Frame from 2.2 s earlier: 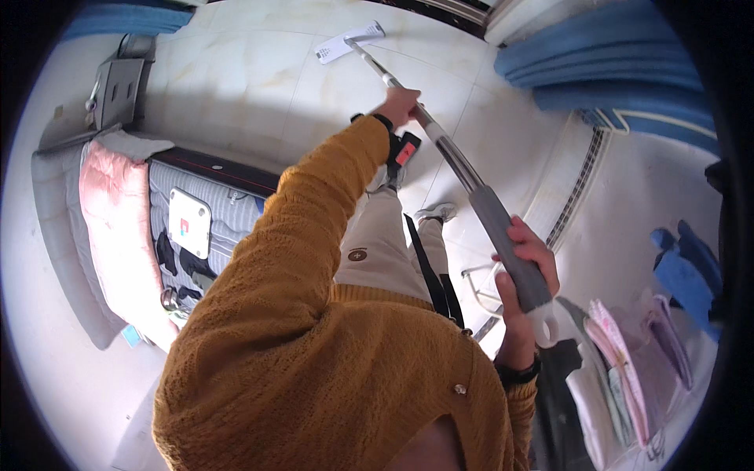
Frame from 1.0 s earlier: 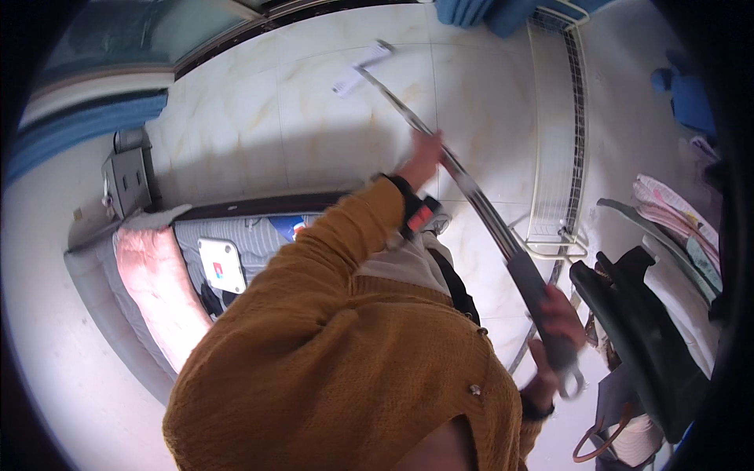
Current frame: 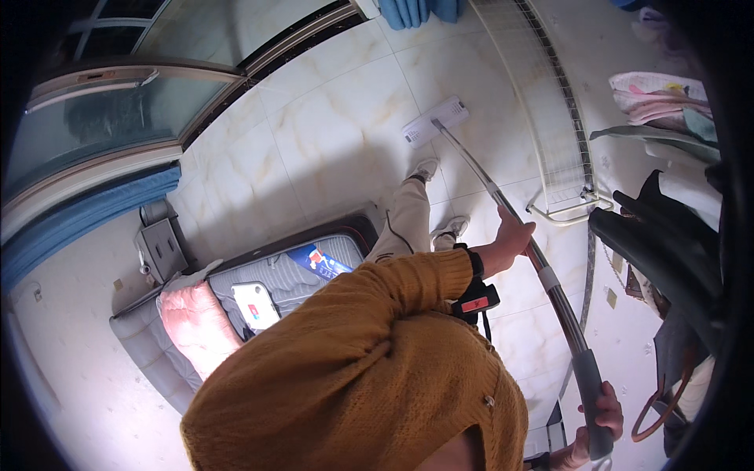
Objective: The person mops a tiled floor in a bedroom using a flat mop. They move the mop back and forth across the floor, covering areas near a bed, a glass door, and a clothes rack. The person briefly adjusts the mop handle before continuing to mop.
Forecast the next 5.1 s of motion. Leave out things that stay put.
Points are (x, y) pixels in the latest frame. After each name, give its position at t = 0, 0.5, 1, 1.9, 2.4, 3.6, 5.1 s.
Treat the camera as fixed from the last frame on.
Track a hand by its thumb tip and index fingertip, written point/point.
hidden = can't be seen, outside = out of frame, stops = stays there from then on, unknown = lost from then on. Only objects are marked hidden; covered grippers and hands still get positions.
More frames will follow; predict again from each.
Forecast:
flat mop with metal pole and gray grip: (527, 241) (402, 92) (516, 226) (466, 95) (515, 194) (516, 121) (489, 154)
left hand: (531, 224)/(508, 212) (399, 82)/(393, 83) (511, 201)/(480, 181) (457, 80)/(445, 73) (512, 175)/(486, 162) (508, 108)/(486, 85) (479, 128)/(476, 132)
right hand: (581, 429)/(601, 410) (449, 176)/(461, 152) (552, 378)/(570, 367) (499, 189)/(512, 180) (549, 340)/(560, 335) (540, 215)/(550, 214) (508, 316)/(523, 283)

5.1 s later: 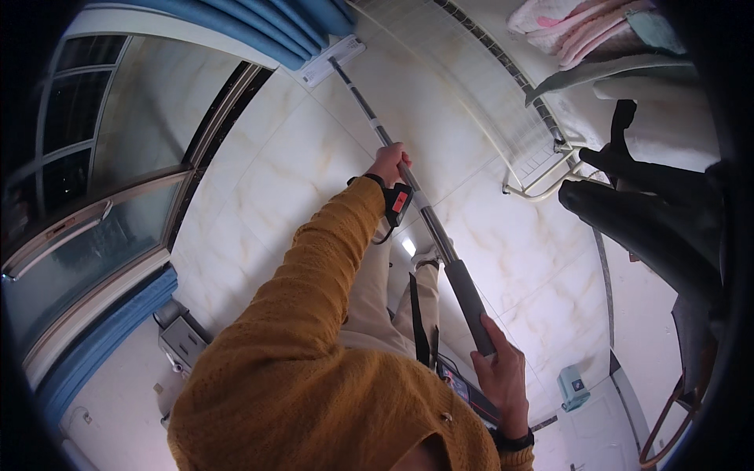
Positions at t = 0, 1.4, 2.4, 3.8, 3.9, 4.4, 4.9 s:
flat mop with metal pole and gray grip: (412, 185) (444, 251) (435, 157) (442, 228) (432, 196) (394, 164) (420, 259)
left hand: (403, 150)/(402, 155) (442, 215)/(444, 231) (435, 133)/(424, 133) (451, 257)/(438, 248) (441, 218)/(428, 210) (403, 159)/(395, 152) (434, 301)/(418, 288)
right hand: (477, 360)/(487, 320) (496, 407)/(503, 376) (458, 286)/(469, 261) (432, 376)/(445, 359) (429, 357)/(442, 337) (387, 297)/(403, 269) (428, 402)/(443, 382)

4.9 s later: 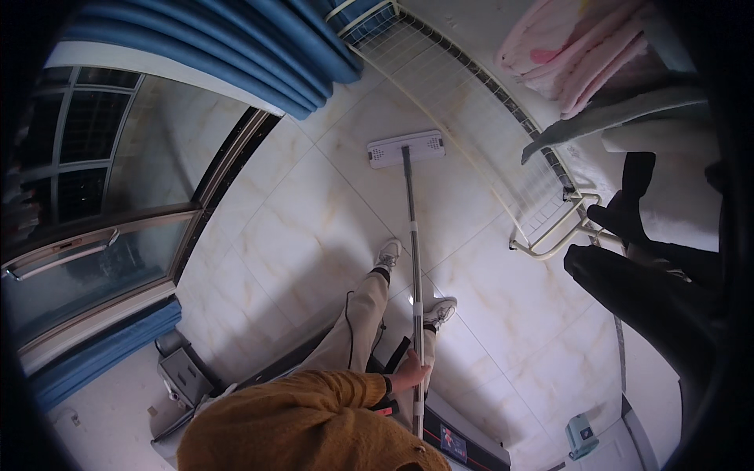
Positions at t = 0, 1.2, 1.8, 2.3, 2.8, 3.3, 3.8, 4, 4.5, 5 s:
flat mop with metal pole and gray grip: (417, 324) (449, 285) (456, 266) (438, 348) (435, 249) (460, 339) (433, 383) (434, 338) (419, 274) (443, 392)
left hand: (429, 367)/(413, 352) (456, 295)/(454, 301) (465, 284)/(459, 284) (441, 385)/(428, 380) (443, 253)/(436, 252) (460, 357)/(451, 351) (433, 398)/(425, 394) (440, 342)/(432, 341) (422, 239)/(418, 231) (450, 410)/(445, 409)
right hand: (415, 465)/(432, 446) (437, 452)/(454, 434) (437, 421)/(453, 404) (408, 470)/(427, 455) (414, 401)/(431, 386) (392, 464)/(410, 455) outside outside/(423, 465) (418, 409)/(433, 384) outside

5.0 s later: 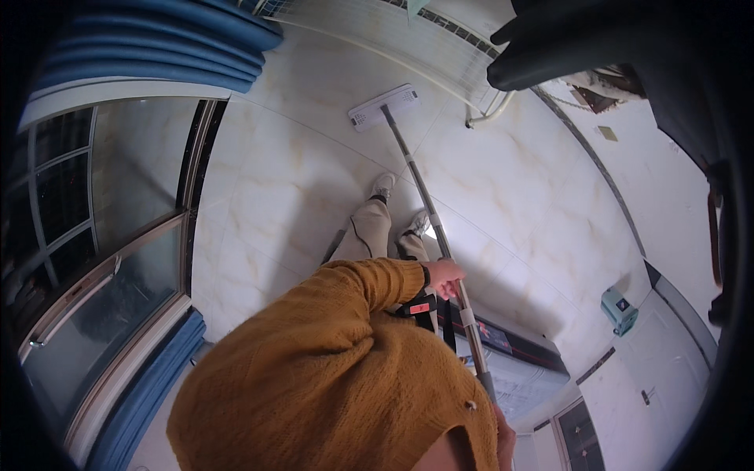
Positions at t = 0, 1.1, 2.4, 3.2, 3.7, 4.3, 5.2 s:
flat mop with metal pole and gray grip: (445, 253) (508, 249) (521, 257) (408, 249) (457, 240) (411, 256) (562, 285)
left hand: (463, 275)/(458, 278) (490, 200)/(492, 208) (501, 210)/(504, 226) (383, 205)/(382, 194) (433, 188)/(443, 205) (393, 209)/(403, 213) (532, 230)/(537, 242)
right hand: (481, 424)/(492, 400) (573, 404)/(583, 391) (615, 412)/(622, 398) (527, 381)/(538, 368) (590, 404)/(607, 390) (563, 404)/(578, 391) (647, 388)/(655, 379)

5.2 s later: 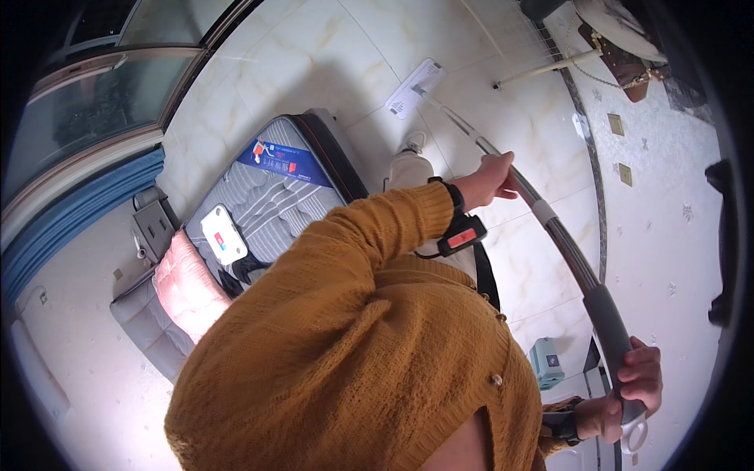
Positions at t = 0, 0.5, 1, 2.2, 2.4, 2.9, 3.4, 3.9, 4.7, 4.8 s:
flat mop with metal pole and gray grip: (524, 191) (415, 143) (496, 197) (519, 251) (561, 281) (558, 261) (568, 307) (572, 335) (548, 359) (542, 365)
left hand: (509, 150)/(510, 169) (404, 113)/(407, 117) (478, 159)/(477, 168) (495, 206)/(495, 213) (547, 238)/(546, 253) (538, 196)/(536, 205) (554, 261)/(545, 274) (560, 293)/(554, 301) (537, 297)/(534, 298) (531, 301)/(530, 300)
right hand: (609, 400)/(622, 393) (505, 291)/(517, 288) (570, 365)/(579, 354) (577, 402)/(585, 395) (592, 440)/(601, 436) (579, 410)/(586, 406) (576, 436)/(580, 432) (562, 468)/(567, 463) (530, 458)/(536, 458) (525, 456)/(529, 457)

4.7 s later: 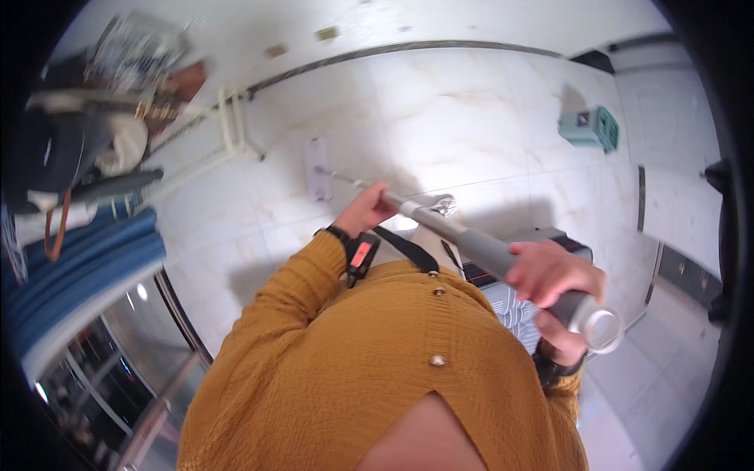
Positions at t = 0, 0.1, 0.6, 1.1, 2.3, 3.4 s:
flat mop with metal pole and gray grip: (406, 207) (437, 207) (631, 232) (662, 233) (592, 175) (579, 153)
left hand: (387, 185)/(392, 187) (402, 187)/(403, 188) (584, 185)/(581, 193) (642, 206)/(640, 209) (593, 178)/(592, 174) (578, 166)/(572, 164)
right hand: (536, 315)/(545, 302) (565, 299)/(573, 290) (656, 394)/(666, 386) (628, 432)/(622, 435) (491, 293)/(484, 286) (471, 252)/(468, 244)

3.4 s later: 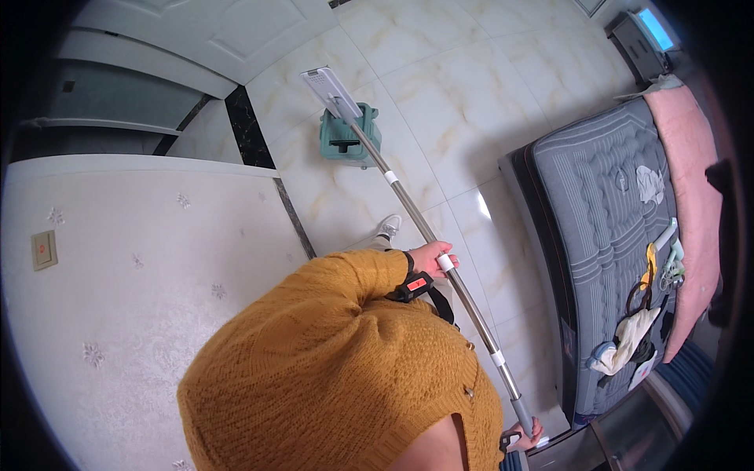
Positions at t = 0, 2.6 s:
flat mop with metal pole and gray grip: (429, 235) (297, 34)
left hand: (450, 245)/(449, 251) (301, 43)/(304, 37)

